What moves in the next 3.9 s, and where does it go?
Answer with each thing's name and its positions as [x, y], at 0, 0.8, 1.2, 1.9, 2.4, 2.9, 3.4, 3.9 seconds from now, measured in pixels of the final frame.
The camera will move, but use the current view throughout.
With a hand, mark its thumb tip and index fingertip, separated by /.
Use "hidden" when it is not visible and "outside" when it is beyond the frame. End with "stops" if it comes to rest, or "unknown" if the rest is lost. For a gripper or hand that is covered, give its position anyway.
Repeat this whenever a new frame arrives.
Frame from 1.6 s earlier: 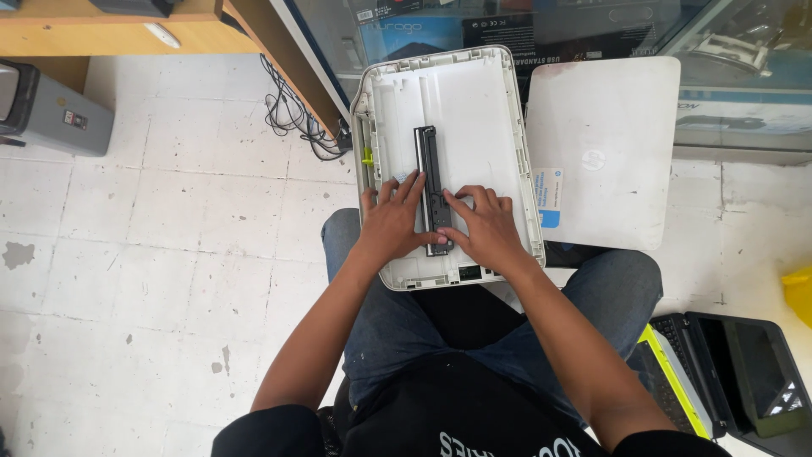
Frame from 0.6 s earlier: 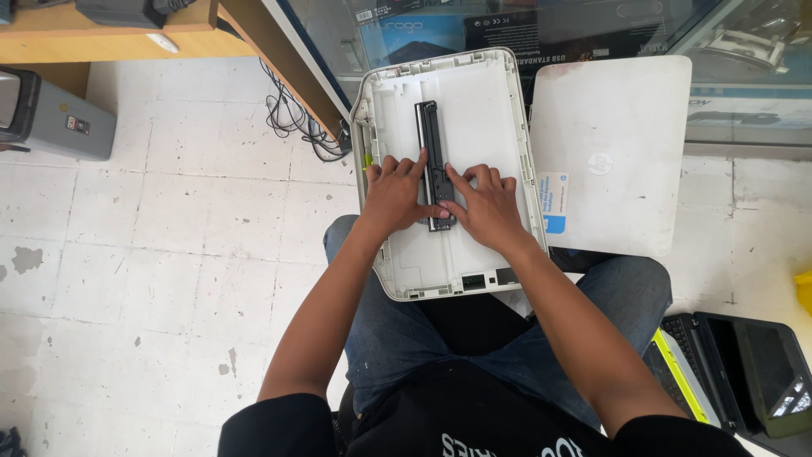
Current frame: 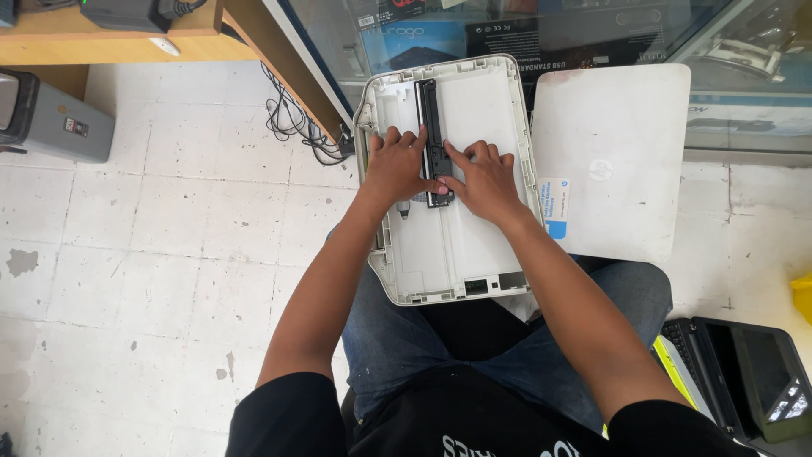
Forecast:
black scanner sensor bar: [431, 143] [439, 206] [436, 205] [443, 193] [399, 278] [439, 202] [439, 216] [410, 216]
left hand: [444, 190]/[424, 130] [451, 255]/[431, 191] [448, 258]/[427, 196] [446, 239]/[401, 172] [436, 256]/[429, 236] [445, 253]/[436, 216] [445, 259]/[441, 228] [434, 256]/[430, 224]
right hand: [446, 178]/[447, 148] [451, 243]/[453, 209] [448, 244]/[449, 211] [448, 230]/[455, 200] [439, 253]/[443, 245] [451, 239]/[458, 211] [448, 250]/[456, 227] [433, 254]/[447, 231]

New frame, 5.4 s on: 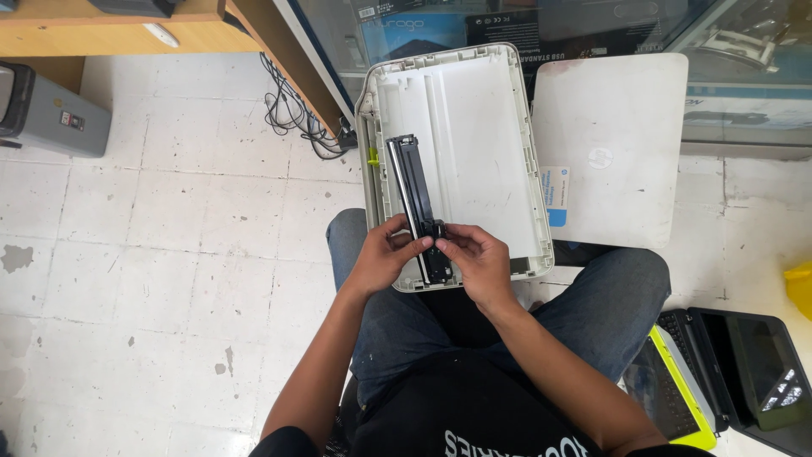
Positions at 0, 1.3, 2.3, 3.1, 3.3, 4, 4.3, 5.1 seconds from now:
black scanner sensor bar: [420, 211] [450, 195] [438, 178] [445, 150] [436, 155] [433, 141] [424, 168] [450, 167]
left hand: [429, 245]/[425, 227] [447, 227]/[437, 201] [436, 212]/[428, 186] [432, 217]/[437, 199] [433, 215]/[431, 191] [436, 201]/[433, 191] [434, 217]/[432, 198] [444, 233]/[424, 193]
right hand: [436, 244]/[444, 227] [461, 218]/[463, 203] [445, 194]/[461, 183] [446, 185]/[453, 153] [446, 192]/[454, 153] [455, 172]/[449, 135] [450, 181]/[435, 150] [416, 166]/[478, 149]

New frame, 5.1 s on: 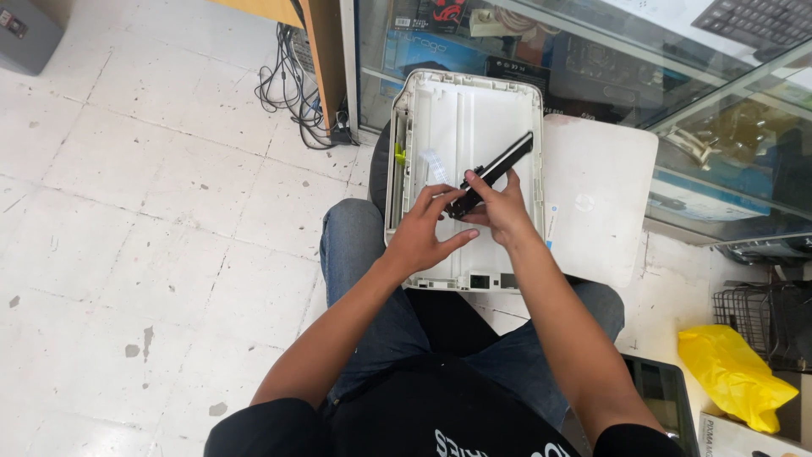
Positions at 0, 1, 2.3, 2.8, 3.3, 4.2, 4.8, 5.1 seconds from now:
black scanner sensor bar: [490, 175] [473, 197] [468, 215] [469, 215] [465, 217] [469, 216] stops
left hand: [473, 234]/[463, 193] [435, 206]/[443, 182] [419, 225]/[425, 196] [420, 228]/[425, 201] [421, 227]/[424, 202] [448, 229]/[453, 205] [451, 230]/[454, 205] [451, 229]/[455, 198]
right hand: [461, 166]/[507, 167] [496, 210]/[491, 193] [493, 227]/[485, 213] [491, 227]/[484, 214] [489, 227]/[485, 209] [485, 226]/[484, 204] [485, 226]/[483, 204] [477, 228]/[483, 201]

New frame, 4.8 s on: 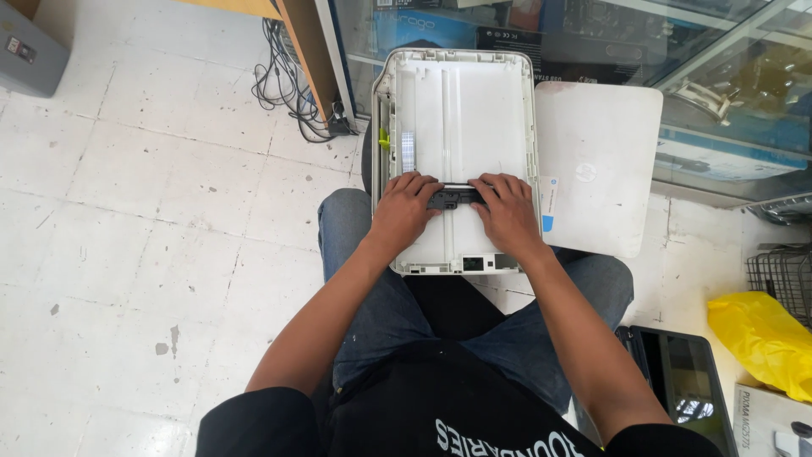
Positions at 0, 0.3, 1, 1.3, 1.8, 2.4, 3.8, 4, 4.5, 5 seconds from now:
black scanner sensor bar: [458, 194] [457, 193] [459, 193] [462, 193] [464, 192] [462, 192] [459, 185] [459, 182] [458, 119] [458, 82]
left hand: [438, 211]/[439, 186] [438, 210]/[439, 178] [437, 207]/[440, 184] [444, 211]/[450, 178] [428, 180]/[427, 152] [406, 187]/[365, 165] [379, 174]/[370, 164] stops
right hand: [475, 205]/[471, 181] [465, 207]/[470, 178] [486, 203]/[482, 183] [509, 209]/[518, 175] [523, 202]/[530, 177] [446, 209]/[440, 178] [443, 203]/[438, 172] [442, 199]/[438, 169] [440, 134]/[437, 105] [439, 101]/[437, 70]

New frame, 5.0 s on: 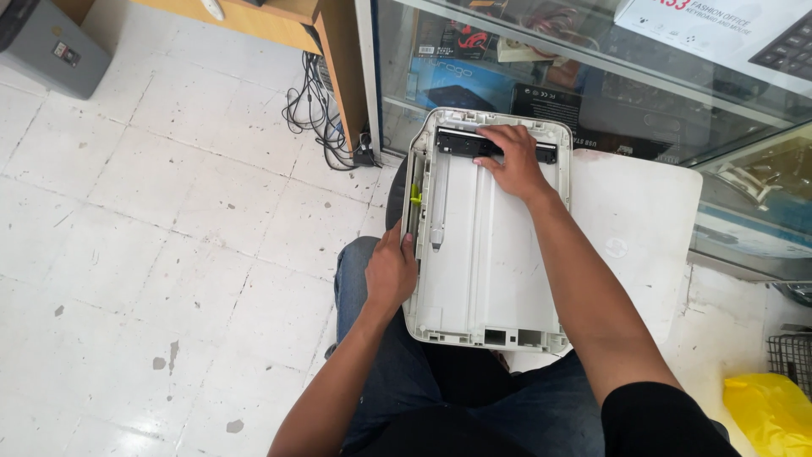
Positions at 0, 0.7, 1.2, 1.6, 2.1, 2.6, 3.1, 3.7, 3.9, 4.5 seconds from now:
black scanner sensor bar: [497, 146] [496, 147] [498, 145] [497, 146] [496, 146] [496, 157] [494, 222] [487, 297] stops
right hand: [475, 162]/[477, 131] [475, 161]/[476, 131] [477, 157]/[476, 128] [477, 158]/[475, 128] [477, 162]/[477, 131] [477, 171]/[475, 142] [475, 237]/[475, 203] [471, 312]/[466, 282] stops

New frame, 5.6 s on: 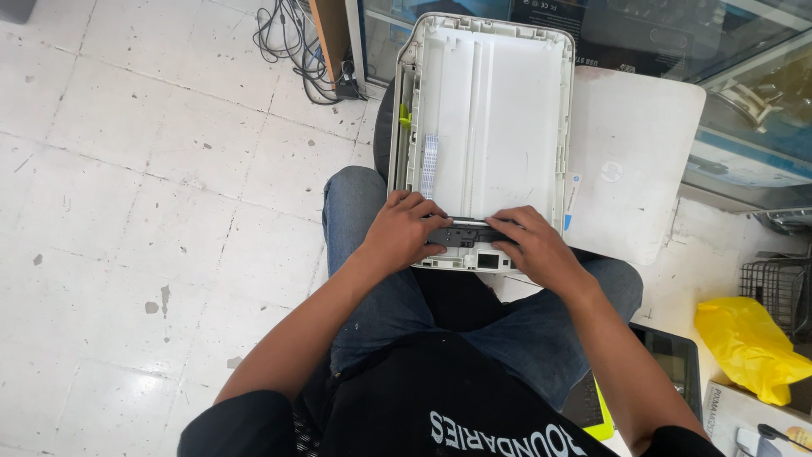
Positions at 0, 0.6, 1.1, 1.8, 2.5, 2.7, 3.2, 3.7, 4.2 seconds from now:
black scanner sensor bar: [469, 232] [468, 232] [478, 194] [488, 77] [489, 116] [486, 147] [475, 239] [481, 197] [491, 94]
left hand: [441, 249]/[443, 225] [440, 248]/[443, 223] [445, 210]/[452, 182] [452, 91]/[460, 64] [453, 128]/[455, 103] [449, 161]/[452, 136] [442, 253]/[443, 227] [444, 211]/[447, 184] [452, 108]/[455, 82]
right hand: [495, 244]/[487, 224] [502, 245]/[497, 227] [504, 206]/[498, 190] [514, 90]/[508, 70] [509, 127]/[505, 107] [506, 160]/[504, 138] [502, 250]/[499, 232] [503, 210]/[501, 192] [510, 108]/[508, 89]

